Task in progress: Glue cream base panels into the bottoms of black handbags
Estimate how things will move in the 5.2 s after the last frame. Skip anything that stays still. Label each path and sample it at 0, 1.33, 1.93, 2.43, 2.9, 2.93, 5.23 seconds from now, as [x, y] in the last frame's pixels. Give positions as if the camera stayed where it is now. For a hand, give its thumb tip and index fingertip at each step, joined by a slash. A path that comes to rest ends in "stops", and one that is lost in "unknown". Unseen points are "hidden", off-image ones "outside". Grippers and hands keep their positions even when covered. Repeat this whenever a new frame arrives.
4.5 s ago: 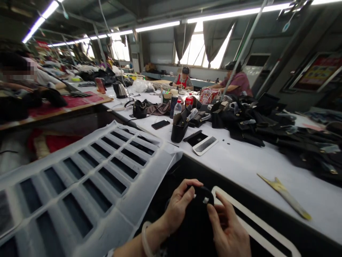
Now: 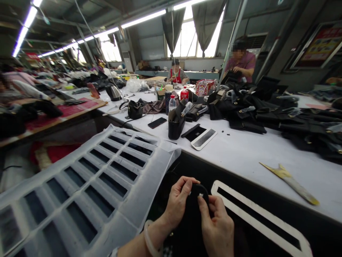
black handbag: [193, 218] [209, 240] [203, 217] [205, 210] [209, 218] [209, 218] hidden
left hand: [190, 181]/[197, 185] outside/[178, 237] [193, 220]/[191, 226] [198, 199]/[200, 210] [196, 197]/[190, 219] [196, 198]/[190, 220] [133, 178]/[136, 175]
right hand: [200, 199]/[202, 203] [232, 216]/[231, 206] [206, 216]/[208, 212] unknown

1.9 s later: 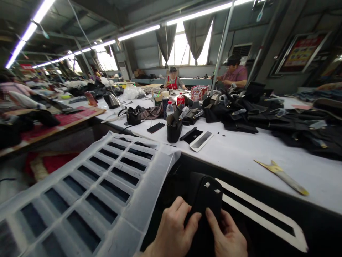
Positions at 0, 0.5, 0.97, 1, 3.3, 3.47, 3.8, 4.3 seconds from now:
black handbag: [205, 211] [206, 203] [210, 210] [210, 210] hidden hidden hidden [291, 154]
left hand: [196, 213]/[195, 219] [200, 193]/[201, 204] [197, 192]/[193, 213] [197, 193]/[193, 213] [135, 181]/[139, 178] [121, 189]/[124, 187] [101, 207]/[105, 204] [155, 179]/[156, 176]

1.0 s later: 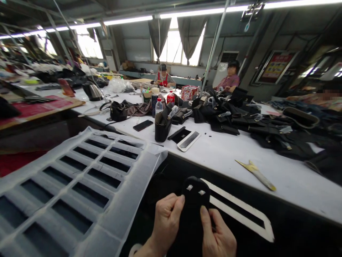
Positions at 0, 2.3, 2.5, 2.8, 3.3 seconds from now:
black handbag: [193, 213] hidden hidden hidden [265, 155]
left hand: [182, 195]/[176, 217] [115, 184]/[120, 181] [97, 194]/[102, 191] [71, 217]/[76, 212] [138, 181]/[140, 177]

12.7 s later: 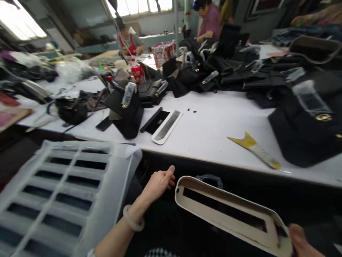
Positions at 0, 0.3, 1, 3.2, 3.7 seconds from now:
black handbag with cream inner rim: hidden [227, 213] [221, 217] hidden [193, 220]
cream base panel with black divider: [165, 126] [165, 126] [165, 126] [163, 127] [255, 168]
left hand: [174, 165]/[175, 182] [178, 190]/[170, 201] [179, 184]/[171, 200] [162, 138]/[162, 135] outside/[231, 235]

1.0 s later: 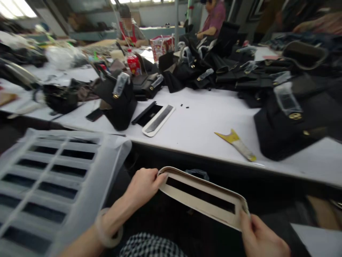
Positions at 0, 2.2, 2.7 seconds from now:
black handbag with cream inner rim: [202, 203] hidden [170, 199]
cream base panel with black divider: [157, 119] [154, 119] [225, 153]
left hand: [166, 173]/[158, 187] [152, 129]/[153, 126] outside/[197, 208]

